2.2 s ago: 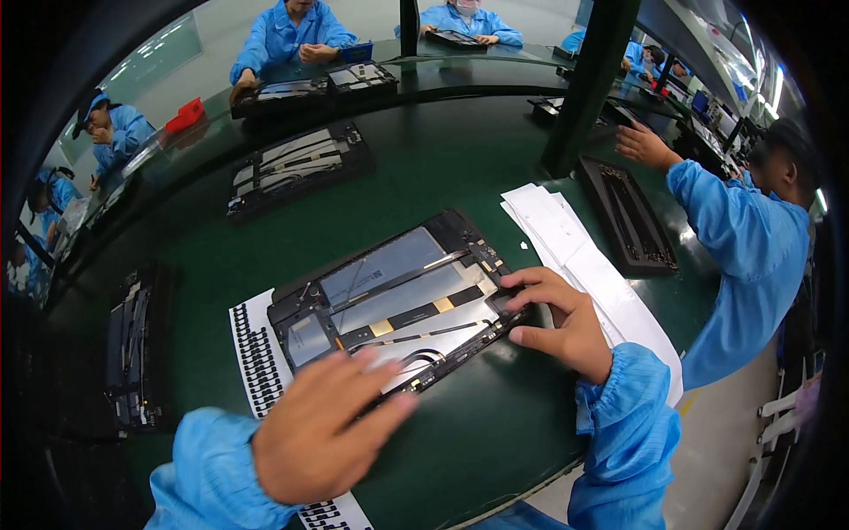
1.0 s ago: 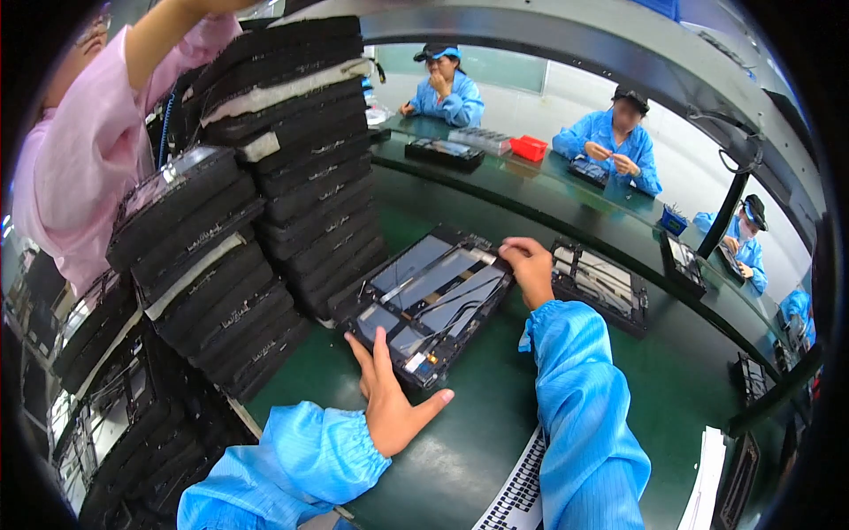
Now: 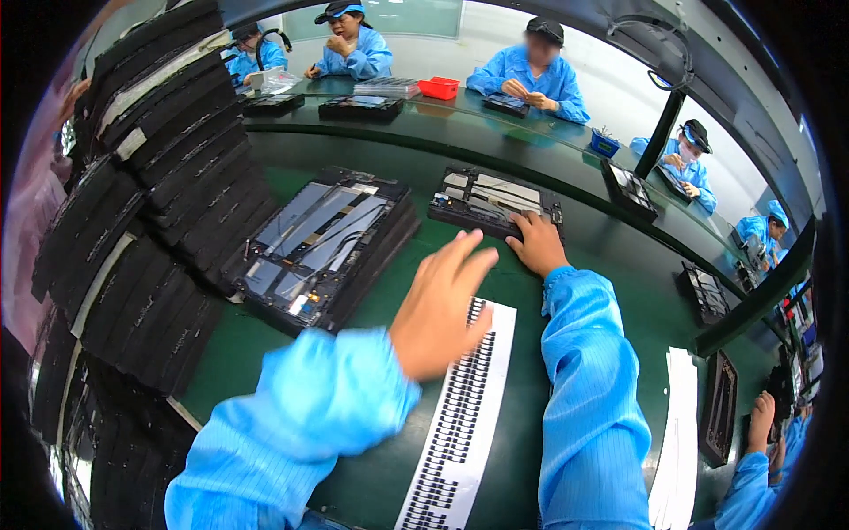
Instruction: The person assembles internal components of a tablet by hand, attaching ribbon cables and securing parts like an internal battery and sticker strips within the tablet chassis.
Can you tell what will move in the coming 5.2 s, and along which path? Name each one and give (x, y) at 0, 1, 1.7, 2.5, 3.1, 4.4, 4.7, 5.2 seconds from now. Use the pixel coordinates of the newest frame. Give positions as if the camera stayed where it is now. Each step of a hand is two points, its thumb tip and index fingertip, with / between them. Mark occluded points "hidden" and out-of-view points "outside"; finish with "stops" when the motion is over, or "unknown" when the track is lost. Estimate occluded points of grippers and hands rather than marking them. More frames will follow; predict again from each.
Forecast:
open tablet chassis on black foam tray: (494, 203) (570, 268) (605, 379) (552, 379) (552, 379) (588, 395) (589, 376) (383, 240)
white sheet of black stickers: (458, 411) (458, 411) (458, 411) (455, 422) (458, 423) stops
left hand: (488, 315)/(488, 257) (476, 378)/(460, 290) (325, 331)/(262, 287) (459, 398)/(472, 352) (455, 398)/(469, 348) (487, 449)/(501, 357) (482, 447)/(498, 344) (363, 375)/(292, 295)
right hand: (509, 240)/(512, 217) (664, 290)/(656, 272) (686, 420)/(684, 394) (543, 374)/(549, 361) (542, 337)/(546, 337) (652, 434)/(651, 434) (666, 420)/(664, 422) (533, 173)/(521, 174)

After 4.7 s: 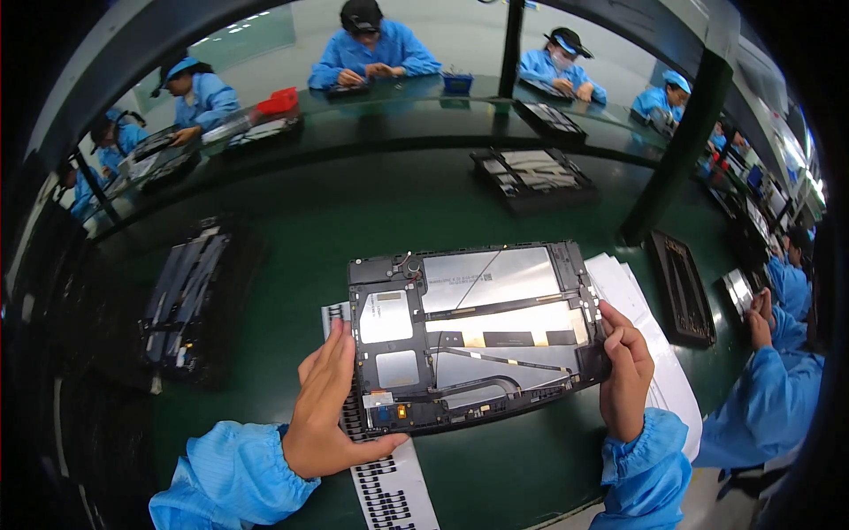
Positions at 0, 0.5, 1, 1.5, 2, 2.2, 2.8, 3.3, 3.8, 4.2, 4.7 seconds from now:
open tablet chassis on black foam tray: (471, 334) (201, 288) (188, 293) (219, 289) (205, 295) (198, 301) (186, 293) stops
open tablet chassis on black foam tray: (533, 176) (533, 176) (533, 176) (533, 176) (533, 176) (533, 176) (533, 176) (460, 186) (464, 159) (526, 366) (509, 422)
left hand: (398, 440)/(354, 337) (254, 408)/(174, 361) (230, 380)/(176, 349) (184, 365)/(151, 351) (169, 350)/(151, 344) (164, 357)/(151, 347) (193, 395)/(130, 359) (405, 196)/(374, 198) (383, 192)/(373, 167) (444, 421)/(415, 349) (437, 517)/(463, 490)
right hand: (612, 339)/(609, 342) (330, 154)/(321, 160) (255, 172)/(253, 176) (265, 163)/(266, 166) (287, 174)/(285, 182) (275, 184)/(277, 194) (467, 153)/(460, 152) (542, 183)/(540, 189) (573, 162)/(564, 162) (662, 372)/(651, 368) (565, 495)/(567, 489)

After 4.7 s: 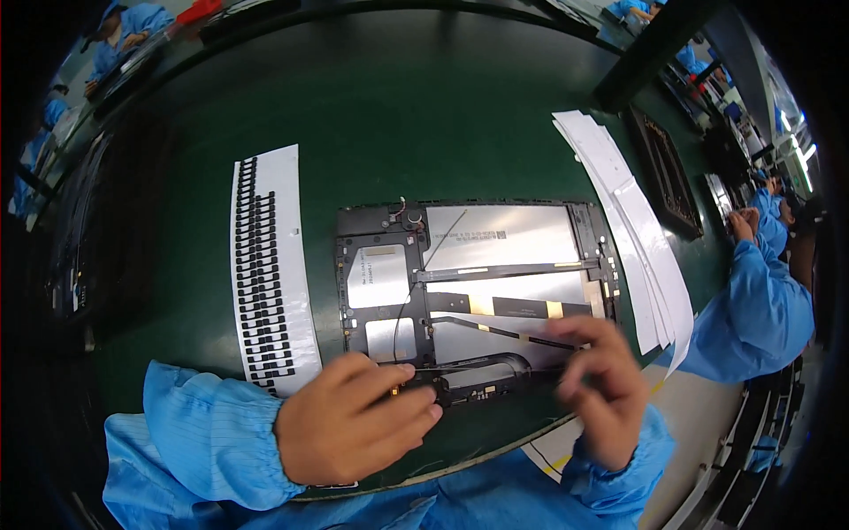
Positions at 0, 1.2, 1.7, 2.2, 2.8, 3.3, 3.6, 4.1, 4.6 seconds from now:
open tablet chassis on black foam tray: (478, 298) (469, 292) (472, 289) (470, 261) (433, 221) (433, 221) (433, 221) (443, 217) (438, 211)
white sheet of black stickers: (271, 285) (271, 285) (271, 285) (279, 314) (316, 309) (333, 315) (289, 310) (265, 252) (265, 252)
left hand: (405, 438)/(432, 399) (427, 440)/(448, 422) (428, 435)/(449, 418) (370, 431)/(335, 343) (301, 292)/(278, 230) (311, 297)/(289, 228) (273, 315)/(276, 253) (482, 341)/(513, 309) (484, 337)/(509, 309)
right hand: (566, 396)/(568, 389) (509, 413)/(516, 394) (502, 404)/(506, 397) (573, 270)/(584, 226) (292, 195)/(298, 191) (306, 170)/(311, 164) (632, 227)/(630, 228) (574, 282)/(573, 279) (572, 279)/(568, 274)

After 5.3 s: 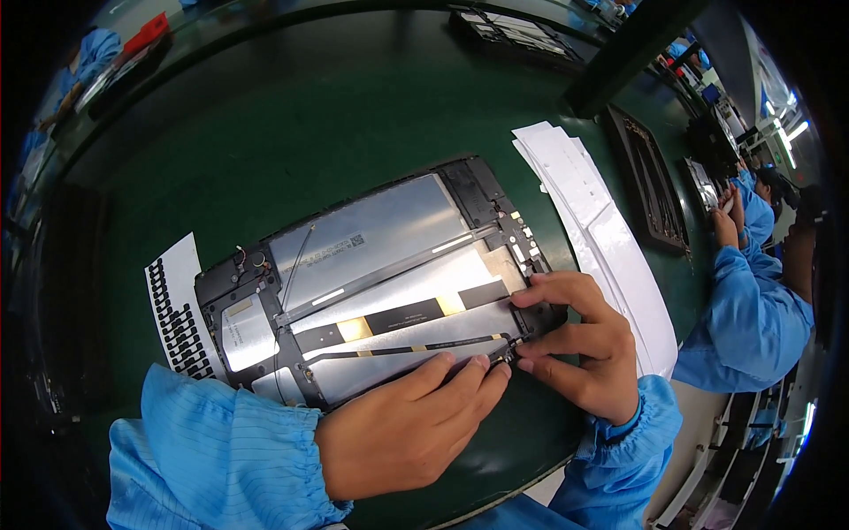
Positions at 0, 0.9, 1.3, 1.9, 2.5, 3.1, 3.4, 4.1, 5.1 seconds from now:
open tablet chassis on black foam tray: (374, 289) (387, 294) (367, 312) (384, 288) hidden (61, 296) (45, 317) (55, 299) (31, 321)
open tablet chassis on black foam tray: (515, 36) (515, 36) (515, 36) (515, 36) (515, 36) (515, 36) (515, 36) (515, 36) (349, 38)
left hand: (452, 427)/(475, 386) (430, 430)/(474, 402) (451, 491)/(515, 465) (323, 452)/(235, 352) (156, 489)/(58, 448) (61, 408)/(48, 421) (49, 386)/(41, 388) (55, 388)/(56, 370) (295, 101)/(265, 62)
right hand: (527, 366)/(529, 355) (528, 337)/(529, 326) (526, 325)/(531, 310) (536, 260)/(546, 234) unknown

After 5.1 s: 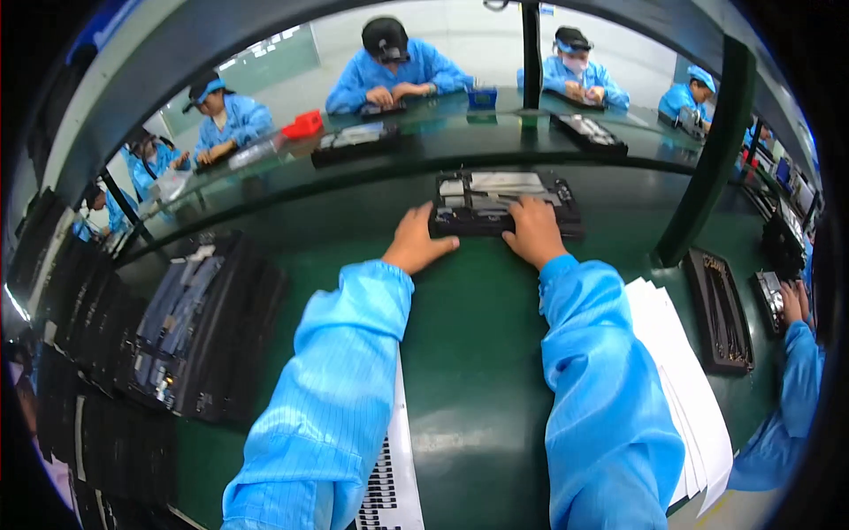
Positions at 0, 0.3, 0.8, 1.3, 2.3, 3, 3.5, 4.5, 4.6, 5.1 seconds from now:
open tablet chassis on black foam tray: (504, 203) (515, 212) (463, 180) (532, 371) (472, 383) (467, 383) (466, 382) (475, 379) (474, 380) (480, 375)
white sheet of black stickers: (391, 470) (391, 470) (391, 470) (374, 467) (375, 464) (336, 412) stops
left hand: (460, 244)/(436, 203) (470, 214)/(433, 192) (387, 241)/(334, 164) (375, 507)/(365, 445) (360, 443)/(351, 395) (411, 472)/(407, 390) (414, 472)/(423, 412) (438, 473)/(463, 455) (437, 473)/(462, 455) (441, 466)/(467, 456)
right hand: (512, 237)/(518, 214) (565, 201)/(588, 219) (548, 195)/(549, 196) (612, 361)/(609, 356) (369, 381)/(376, 381) (507, 461)/(505, 456) (504, 457)/(503, 450) stops

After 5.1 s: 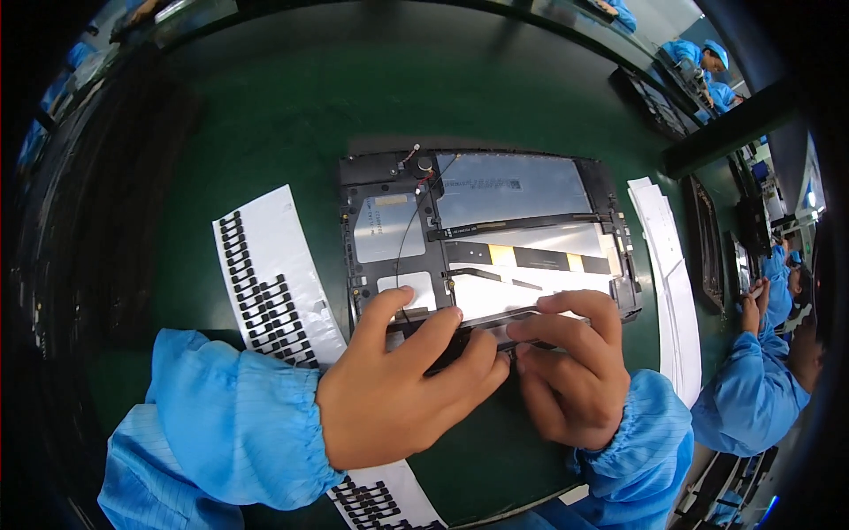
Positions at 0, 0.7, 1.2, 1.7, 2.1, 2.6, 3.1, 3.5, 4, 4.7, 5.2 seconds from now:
open tablet chassis on black foam tray: (488, 249) (500, 245) (500, 245) (500, 245) (496, 237) (496, 237) (505, 242) (505, 235) (491, 228) (493, 227) (134, 142)
white sheet of black stickers: (292, 325) (330, 378) (332, 371) (265, 247) stops
left hand: (448, 381)/(486, 366) (343, 451)/(355, 401) (335, 444)/(352, 399) (476, 427)/(539, 380) (511, 374)/(558, 345) (532, 379)/(568, 346) (542, 379)/(563, 356) (539, 373)/(558, 356) (518, 369)/(552, 361) (406, 364)/(340, 260) (92, 405)/(37, 353)
right hand: (534, 365)/(536, 357) (409, 449)/(409, 440) (372, 454)/(379, 457) (646, 324)/(650, 321) (609, 332)/(610, 329) (602, 329)/(606, 326) (601, 341)/(608, 329) (606, 330)/(617, 328) (593, 313)/(600, 308) (632, 242)/(626, 238) outside

